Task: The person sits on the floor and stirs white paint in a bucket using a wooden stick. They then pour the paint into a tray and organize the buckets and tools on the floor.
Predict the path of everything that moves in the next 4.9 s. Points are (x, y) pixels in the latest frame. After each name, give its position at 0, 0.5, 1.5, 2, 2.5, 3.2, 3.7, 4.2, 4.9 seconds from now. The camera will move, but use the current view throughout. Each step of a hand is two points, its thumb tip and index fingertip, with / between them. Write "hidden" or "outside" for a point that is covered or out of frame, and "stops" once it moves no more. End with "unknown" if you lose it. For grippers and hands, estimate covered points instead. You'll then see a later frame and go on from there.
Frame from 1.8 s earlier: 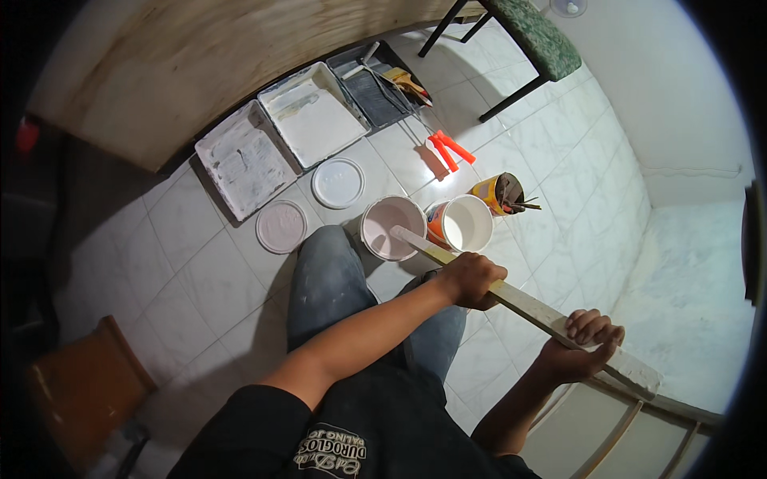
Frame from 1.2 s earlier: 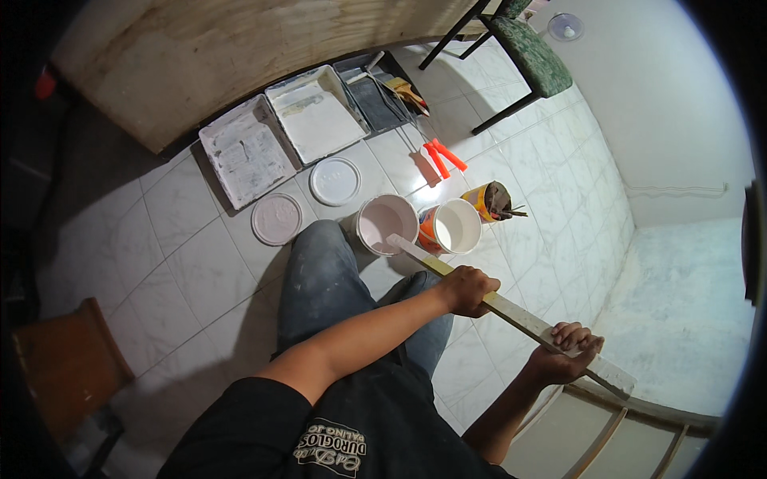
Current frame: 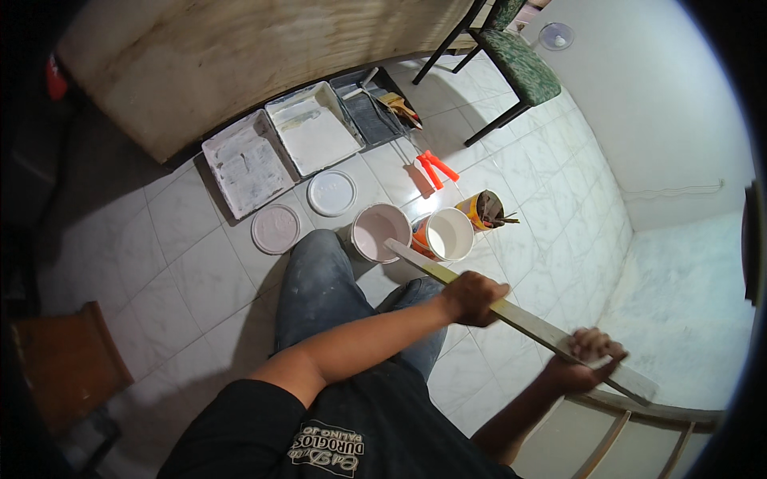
long wooden stirring stick: (515, 315) (491, 327) (503, 338) (483, 336) (483, 347) (499, 363) (471, 338) (469, 347) (474, 344)
left hand: (498, 308)/(490, 297) (479, 314)/(468, 308) (500, 335)/(493, 317) (474, 346)/(465, 319) (473, 354)/(463, 327) (490, 377)/(480, 346) (459, 337)/(465, 321) (457, 344)/(457, 333) (461, 343)/(465, 332)
right hand: (621, 352)/(599, 351) (579, 367)/(559, 366) (602, 390)/(587, 383) (557, 391)/(552, 389) (552, 397)/(547, 397) (577, 418)/(571, 415) (549, 401)/(537, 390) (549, 402)/(533, 397) (553, 407)/(540, 402)

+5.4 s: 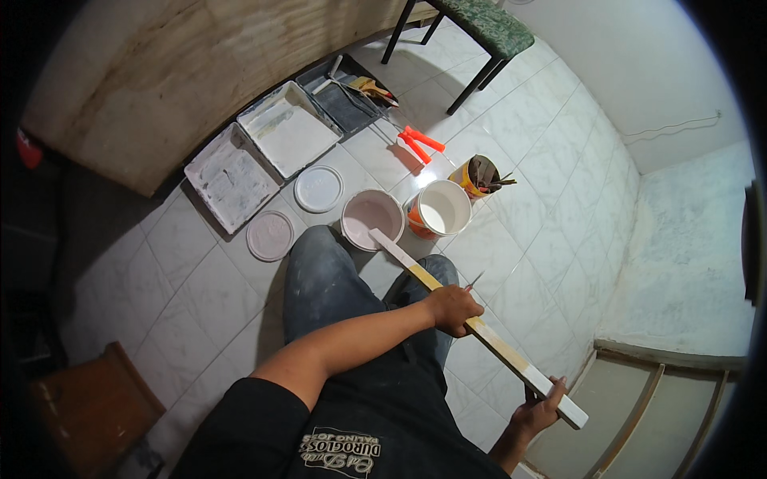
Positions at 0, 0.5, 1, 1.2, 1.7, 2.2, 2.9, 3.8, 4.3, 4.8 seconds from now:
long wooden stirring stick: (479, 328) (502, 339) (498, 328) (476, 312) (472, 324) (498, 340) (511, 348) (513, 280) (491, 240) (482, 233)
left hand: (465, 328)/(466, 316) (490, 340)/(489, 327) (499, 344)/(494, 315) (476, 331)/(463, 302) (473, 332)/(458, 309) (506, 356)/(483, 330) (518, 366)/(496, 338) (508, 284)/(485, 272) (487, 244)/(465, 248) (480, 237)/(461, 245)
right hand: (567, 381)/(555, 378) (600, 394)/(589, 388) (594, 400)/(591, 382) (568, 382)/(560, 382) (562, 379)/(550, 381) (595, 401)/(586, 400) (610, 417)/(608, 404) (687, 333)/(661, 300) (727, 206)/(682, 192) (716, 154)/(676, 169)

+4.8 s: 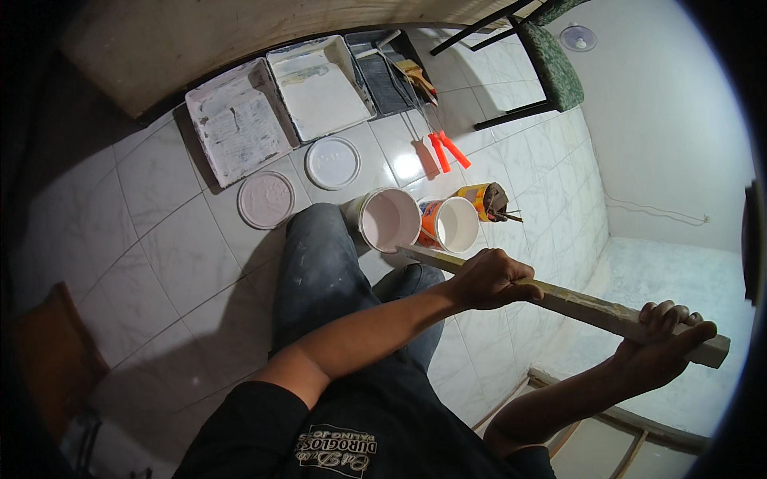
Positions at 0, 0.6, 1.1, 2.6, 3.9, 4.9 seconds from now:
long wooden stirring stick: (551, 297) (554, 315) (538, 313) (577, 300) (541, 261) (541, 245)
left hand: (542, 297)/(507, 289) (548, 317)/(515, 308) (509, 355)/(511, 335) (541, 286)/(544, 272) (509, 247)/(499, 246) (508, 241)/(503, 236)
right hand: (712, 324)/(687, 311) (706, 342)/(683, 333) (639, 414)/(624, 408) (592, 282)/(585, 290) (542, 236)/(537, 249) (541, 220)/(537, 230)

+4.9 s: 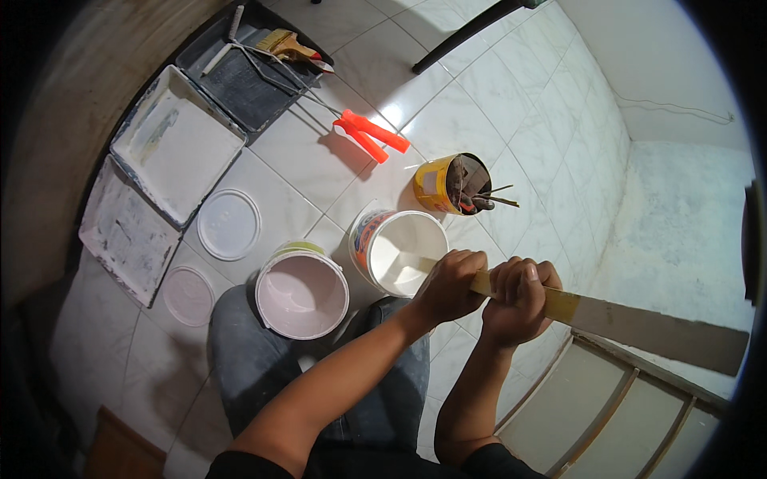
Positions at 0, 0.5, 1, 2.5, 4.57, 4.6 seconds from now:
long wooden stirring stick: (539, 299) (534, 292) (530, 292) (547, 286) (537, 304) (537, 306)
left hand: (489, 278)/(477, 274) (487, 280)/(473, 276) (487, 277)/(475, 272) (496, 256)/(480, 251) (486, 271)/(471, 267) (488, 267)/(472, 263)
right hand: (534, 271)/(527, 292) (539, 266)/(531, 290) (546, 264)/(537, 290) (563, 260)/(544, 280) (562, 281)/(536, 298) (563, 282)/(535, 298)

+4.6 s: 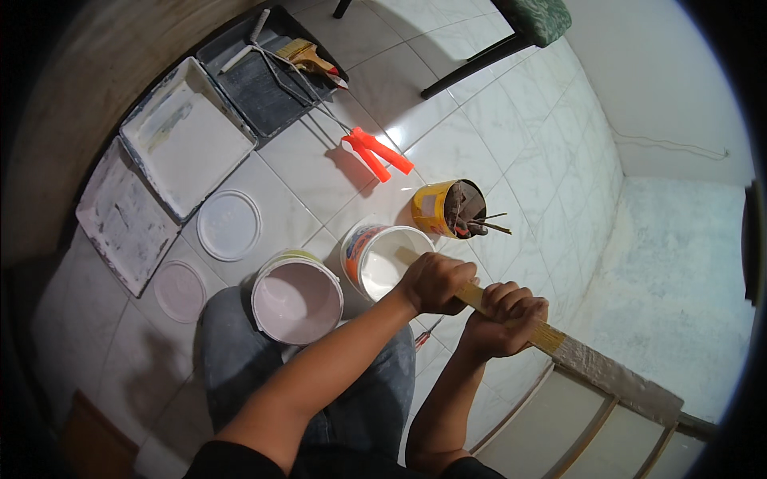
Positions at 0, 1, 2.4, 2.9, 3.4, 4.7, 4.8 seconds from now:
long wooden stirring stick: (521, 322) (522, 321) (521, 309) (524, 303) (528, 296) (525, 350) (525, 359)
left hand: (475, 285)/(461, 281) (475, 291)/(460, 284) (479, 280)/(464, 275) (481, 288)/(466, 281) (478, 286)/(465, 281) (508, 348)/(504, 338) (510, 355)/(507, 346)
right hand: (546, 299)/(520, 314) (554, 304)/(523, 315) (558, 293)/(525, 303) (548, 277)/(519, 298) (549, 271)/(529, 291) (597, 368)/(569, 378) (597, 378)/(570, 387)

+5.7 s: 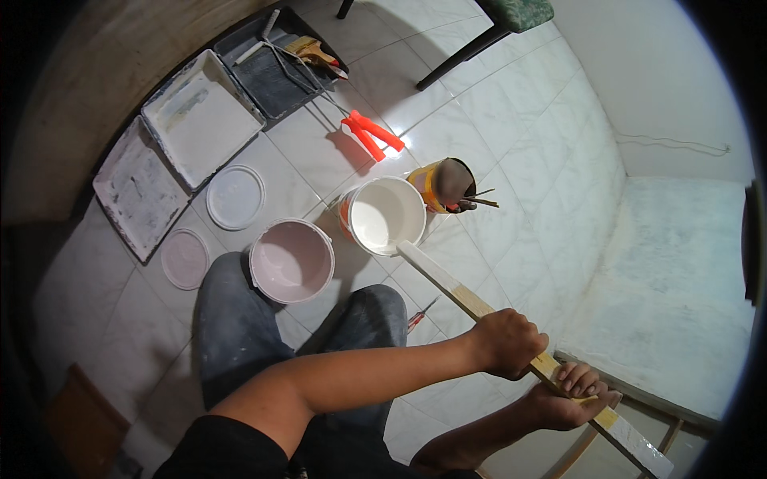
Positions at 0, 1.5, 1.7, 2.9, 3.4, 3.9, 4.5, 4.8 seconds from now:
long wooden stirring stick: (537, 359) (494, 368) (495, 370) (516, 377) (498, 349) (463, 342) (495, 376) (498, 381)
left hand: (525, 356)/(519, 347) (470, 348)/(465, 336) (482, 355)/(473, 343) (504, 370)/(497, 359) (483, 346)/(488, 328) (452, 337)/(448, 322) (481, 373)/(479, 360) (483, 380)/(481, 368)
right hand: (616, 393)/(589, 393) (529, 384)/(517, 383) (534, 393)/(523, 391) (580, 422)/(561, 412) (559, 398)/(538, 380) (520, 376)/(495, 363) (554, 413)/(533, 402) (557, 419)/(536, 410)

